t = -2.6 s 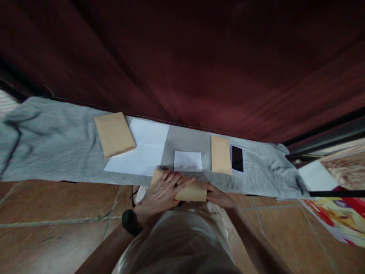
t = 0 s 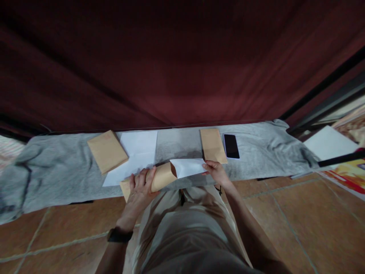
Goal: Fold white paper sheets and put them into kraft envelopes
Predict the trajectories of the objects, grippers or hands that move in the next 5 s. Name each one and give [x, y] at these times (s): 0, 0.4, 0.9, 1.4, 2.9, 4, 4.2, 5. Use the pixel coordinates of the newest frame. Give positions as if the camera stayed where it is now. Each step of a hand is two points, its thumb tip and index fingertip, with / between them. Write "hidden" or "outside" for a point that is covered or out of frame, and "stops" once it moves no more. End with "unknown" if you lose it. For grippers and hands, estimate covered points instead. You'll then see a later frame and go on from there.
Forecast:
kraft envelope: [154, 179] [155, 178] [156, 177] [156, 177] [173, 169] [171, 162] [172, 160] [179, 150]
left hand: [157, 187]/[154, 168] [157, 187]/[156, 168] [157, 189]/[159, 167] [157, 189]/[160, 167] [173, 178]/[179, 159] [179, 173]/[175, 173] [181, 171]/[177, 169] [175, 160]/[173, 152]
right hand: [201, 165]/[200, 169] [203, 165]/[200, 169] [202, 160]/[199, 161] [195, 165]/[193, 167] [192, 171]/[193, 178] [192, 168]/[190, 174] [191, 170]/[188, 173] [200, 172]/[196, 170]

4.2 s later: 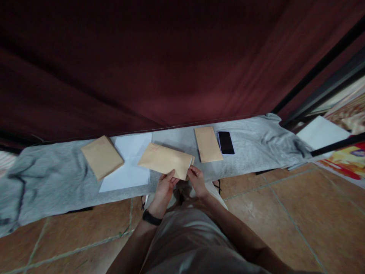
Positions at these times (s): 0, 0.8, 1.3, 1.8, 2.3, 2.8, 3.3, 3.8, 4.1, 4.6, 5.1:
kraft envelope: [167, 161] [173, 150] stops
left hand: [176, 171]/[173, 169] [170, 160]/[168, 153] [168, 162]/[167, 153] [178, 146]/[178, 138] [179, 147]/[180, 139] [179, 164]/[182, 156] [173, 175]/[176, 170] [171, 173]/[174, 170] [170, 172]/[173, 169] [168, 170]/[171, 170] [178, 180]/[179, 169]
right hand: [186, 169]/[184, 172] [195, 170]/[191, 168] [189, 170]/[183, 166] [188, 172]/[182, 168] [188, 172]/[181, 167] [188, 172]/[182, 168] [186, 172]/[182, 171] [185, 168]/[183, 169] [185, 167]/[183, 167] [185, 166]/[184, 166] [182, 170]/[176, 167]

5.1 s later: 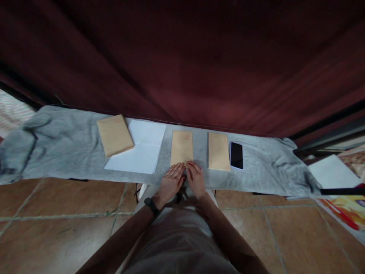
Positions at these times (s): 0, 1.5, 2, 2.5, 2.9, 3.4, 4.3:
left hand: [182, 178]/[186, 168] [183, 171]/[187, 162] [182, 170]/[182, 158] [177, 170]/[175, 157] [176, 170]/[175, 158] [174, 167]/[172, 158] [182, 180]/[181, 167]
right hand: [188, 170]/[183, 165] [186, 176]/[184, 166] [186, 176]/[185, 166] [188, 175]/[190, 165] [179, 178]/[181, 167] [185, 178]/[187, 167] [187, 177]/[187, 167]

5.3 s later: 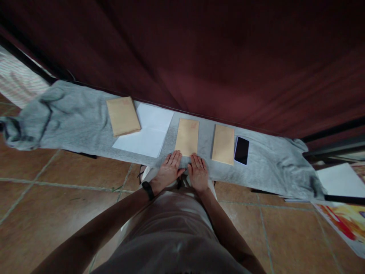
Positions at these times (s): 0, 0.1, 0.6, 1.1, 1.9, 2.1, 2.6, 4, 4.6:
left hand: [183, 169]/[182, 156] [183, 169]/[181, 156] [181, 169]/[181, 155] [179, 165]/[180, 154] [191, 130]/[193, 124] [193, 132]/[196, 126] [191, 147]/[197, 143] [180, 163]/[181, 152] unknown

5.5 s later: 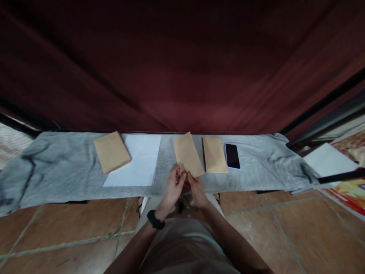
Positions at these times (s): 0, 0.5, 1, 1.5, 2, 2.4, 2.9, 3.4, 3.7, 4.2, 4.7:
left hand: [185, 174]/[182, 167] [181, 175]/[180, 178] [177, 174]/[173, 176] [176, 175]/[174, 177] [176, 169]/[173, 164] [183, 155]/[182, 147] [187, 151]/[188, 144] [190, 157]/[193, 150] [192, 161]/[194, 153] [194, 176]/[195, 166] [193, 190]/[194, 174]

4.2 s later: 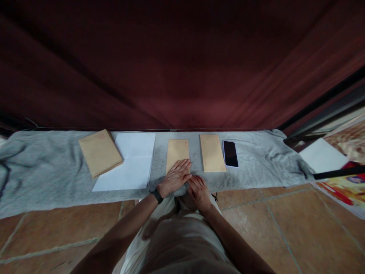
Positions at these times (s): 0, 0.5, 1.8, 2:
left hand: [190, 176]/[192, 165] [190, 191]/[191, 175] [183, 196]/[180, 179] [180, 196]/[178, 179]
right hand: [190, 188]/[184, 179] [189, 189]/[186, 181] [189, 187]/[185, 176] [188, 182]/[185, 171]

